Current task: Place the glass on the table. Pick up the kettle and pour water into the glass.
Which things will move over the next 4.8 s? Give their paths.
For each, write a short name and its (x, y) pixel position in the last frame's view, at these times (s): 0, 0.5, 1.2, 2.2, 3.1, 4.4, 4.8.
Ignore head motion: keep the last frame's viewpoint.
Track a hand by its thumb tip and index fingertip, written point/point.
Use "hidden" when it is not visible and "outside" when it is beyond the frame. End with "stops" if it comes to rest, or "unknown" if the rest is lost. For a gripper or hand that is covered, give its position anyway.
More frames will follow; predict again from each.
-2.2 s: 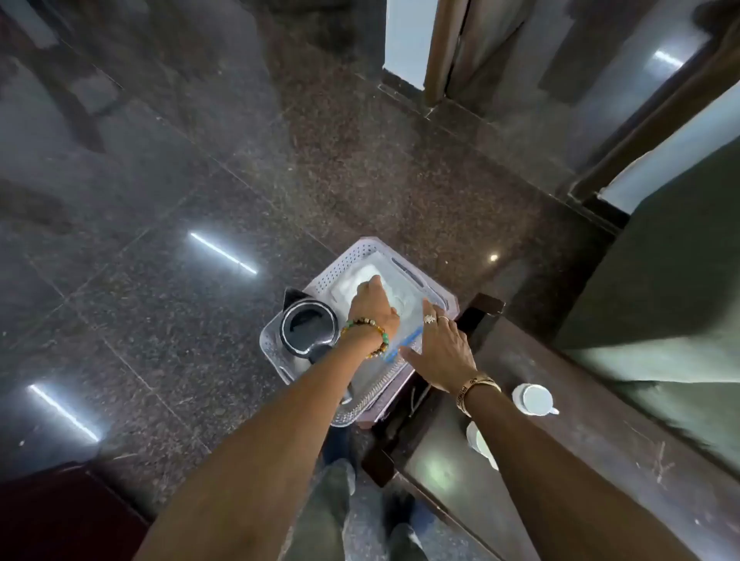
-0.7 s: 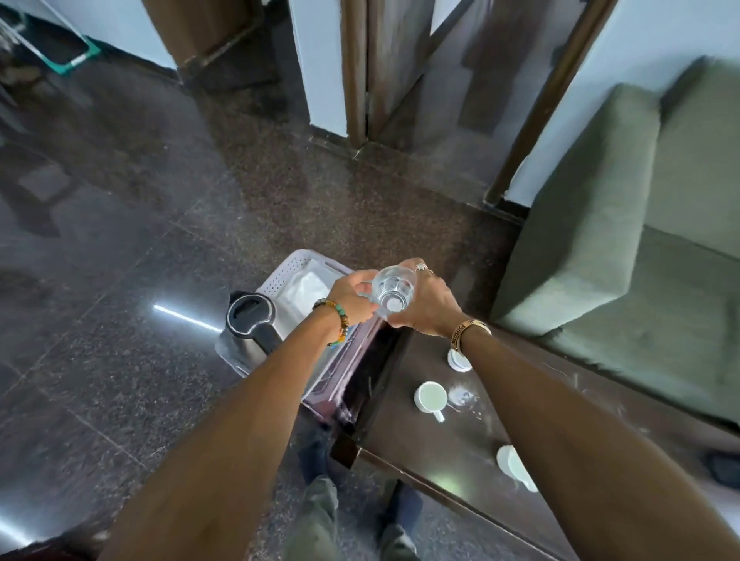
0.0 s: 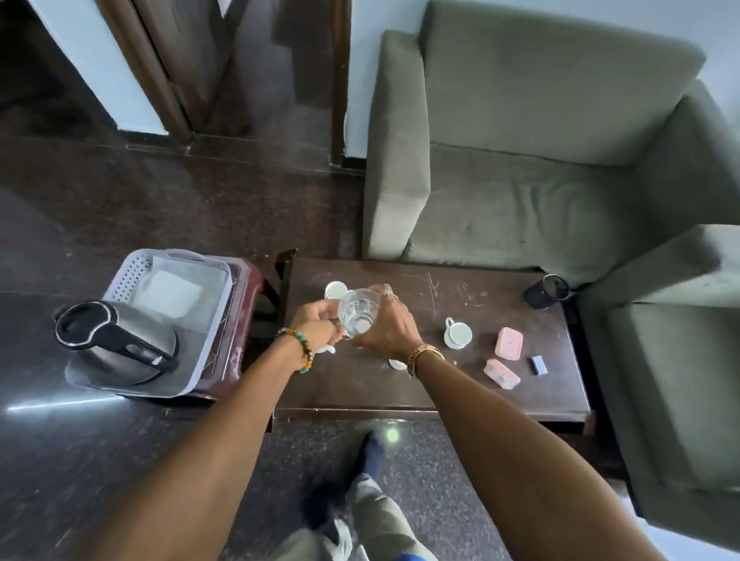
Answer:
clear drinking glass: (358, 312) (441, 312) (423, 295) (417, 300) stops
steel kettle with black lid and handle: (119, 341) (119, 341) (119, 341) (119, 341) (119, 341) (144, 335) (125, 327)
left hand: (331, 343)/(345, 312) (419, 329)/(432, 307) (415, 311)/(413, 289) (390, 295)/(386, 289) (42, 367)/(49, 366) (74, 327)/(95, 329) (70, 318)/(75, 323)
right hand: (348, 339)/(369, 295) (432, 330)/(457, 296) (421, 309)/(431, 284) (402, 289)/(423, 268) (104, 350)/(146, 304) (141, 362)/(153, 361) (122, 350)/(128, 349)

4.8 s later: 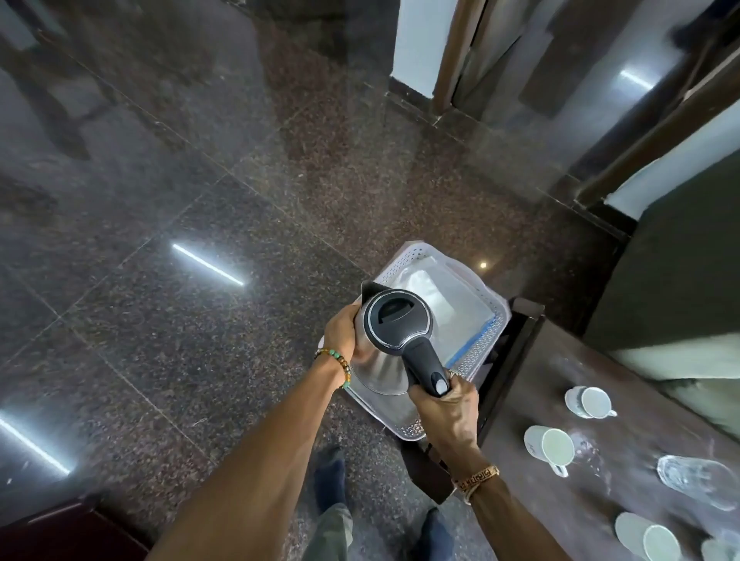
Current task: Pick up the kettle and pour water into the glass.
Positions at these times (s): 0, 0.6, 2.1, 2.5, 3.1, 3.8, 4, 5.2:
steel kettle with black lid and handle: (393, 335) (596, 362) outside outside outside outside outside outside
left hand: (364, 308)/(372, 321) (640, 292)/(614, 322) outside outside outside outside outside outside
right hand: (412, 389)/(426, 398) (688, 512)/(709, 538) outside outside outside outside outside outside

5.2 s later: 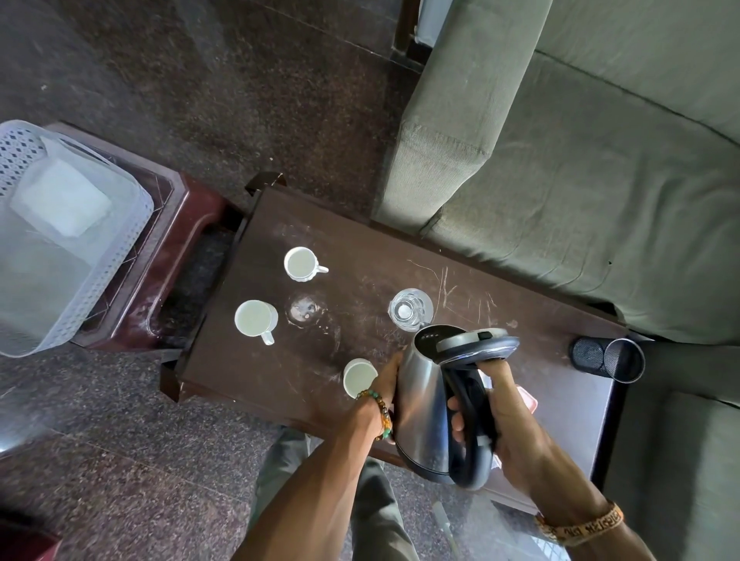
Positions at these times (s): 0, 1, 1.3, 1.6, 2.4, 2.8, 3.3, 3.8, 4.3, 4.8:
steel kettle with black lid and handle: (437, 403) (433, 418) (433, 422) (433, 423) (429, 422) (428, 419) (428, 420) (429, 415) (433, 414) (409, 414)
left hand: (412, 345)/(431, 380) (412, 364)/(422, 400) (409, 364)/(420, 404) (411, 362)/(425, 402) (407, 361)/(420, 399) (407, 358)/(422, 396) (408, 359)/(420, 402) (410, 354)/(413, 393) (415, 348)/(417, 381) (402, 340)/(392, 360)
right hand: (476, 354)/(449, 406) (472, 363)/(445, 419) (473, 363)/(447, 420) (474, 360)/(449, 417) (471, 355)/(445, 409) (470, 350)/(444, 402) (471, 351)/(445, 407) (488, 368)/(449, 422) (516, 403)/(449, 452) (486, 451)/(411, 487)

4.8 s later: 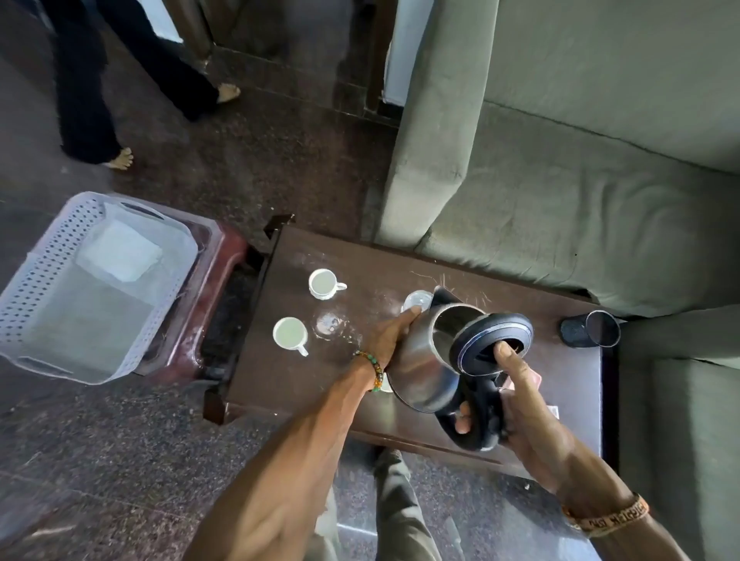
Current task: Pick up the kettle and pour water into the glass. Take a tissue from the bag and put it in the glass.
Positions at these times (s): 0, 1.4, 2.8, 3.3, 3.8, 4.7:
steel kettle with black lid and handle: (439, 359) (124, 284) (87, 300) (99, 303) (84, 304) (56, 299)
left hand: (423, 310)/(415, 333) outside outside outside outside outside
right hand: (500, 347)/(451, 404) outside/(9, 411) outside/(19, 335) outside/(45, 340) outside/(34, 322) (87, 271)/(167, 191)

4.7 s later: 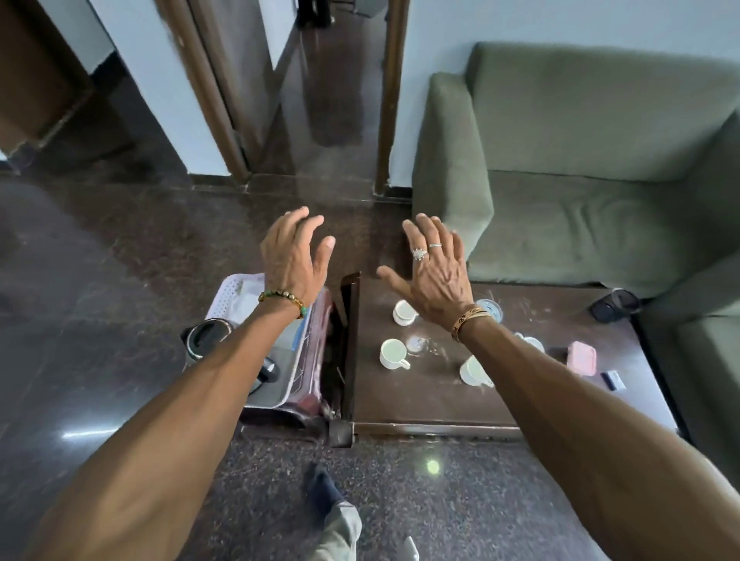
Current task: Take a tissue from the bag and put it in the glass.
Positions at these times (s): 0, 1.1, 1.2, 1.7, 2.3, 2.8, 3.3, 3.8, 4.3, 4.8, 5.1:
left hand: (327, 239)/(317, 222) (706, 345)/(704, 307) (712, 342)/(709, 307) (704, 374)/(704, 347) (645, 361)/(637, 355) (627, 333)/(617, 326) (576, 322)/(565, 316) (506, 317)/(494, 304) (391, 293)/(375, 278) (310, 298)/(291, 286) (270, 281)/(254, 272)
right hand: (382, 268)/(410, 225) outside outside outside (717, 364)/outside (696, 335)/(718, 321) (647, 319)/(663, 300) (583, 305)/(595, 280) (463, 268)/(476, 234) (366, 272)/(370, 241) (315, 261)/(318, 231)

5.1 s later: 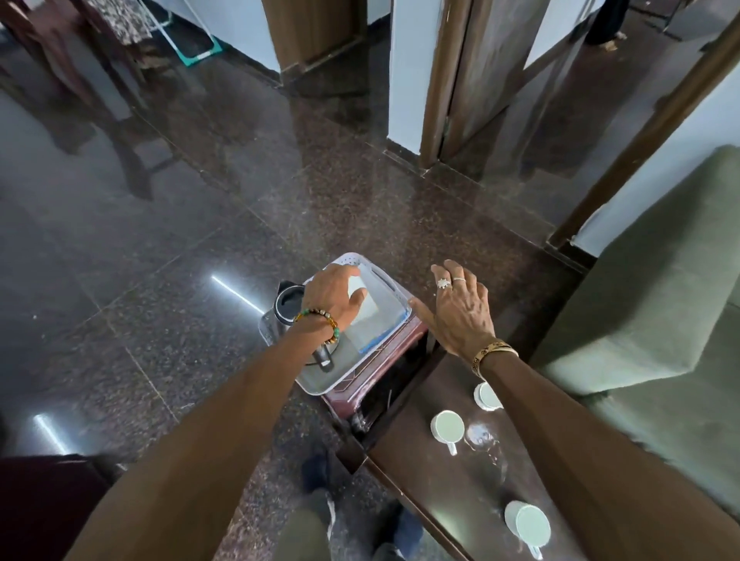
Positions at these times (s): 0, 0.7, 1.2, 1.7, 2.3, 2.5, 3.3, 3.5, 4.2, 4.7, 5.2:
clear zip bag of tissues with blue seal: (372, 312) (372, 312) (357, 306) (354, 287) (386, 266) (397, 278) (428, 315) (428, 308) (397, 293) (397, 281) (394, 289)
left hand: (362, 288)/(355, 271) (353, 279)/(349, 259) (358, 271)/(358, 266) (339, 253)/(339, 252) (396, 274)/(386, 270) (406, 290)/(398, 286) (423, 305)/(417, 305) (428, 317)/(422, 315) (456, 332)/(446, 335) (425, 297)/(405, 277) (382, 295)/(387, 282)
right hand: (413, 297)/(437, 267) (358, 283)/(378, 270) (379, 298)/(383, 284) (374, 298)/(380, 300) (403, 257)/(394, 266) (415, 265)/(403, 277) (442, 325)/(436, 321) (428, 328)/(437, 333) (425, 340)/(428, 337) (410, 282)/(403, 297) (440, 292)/(434, 299)

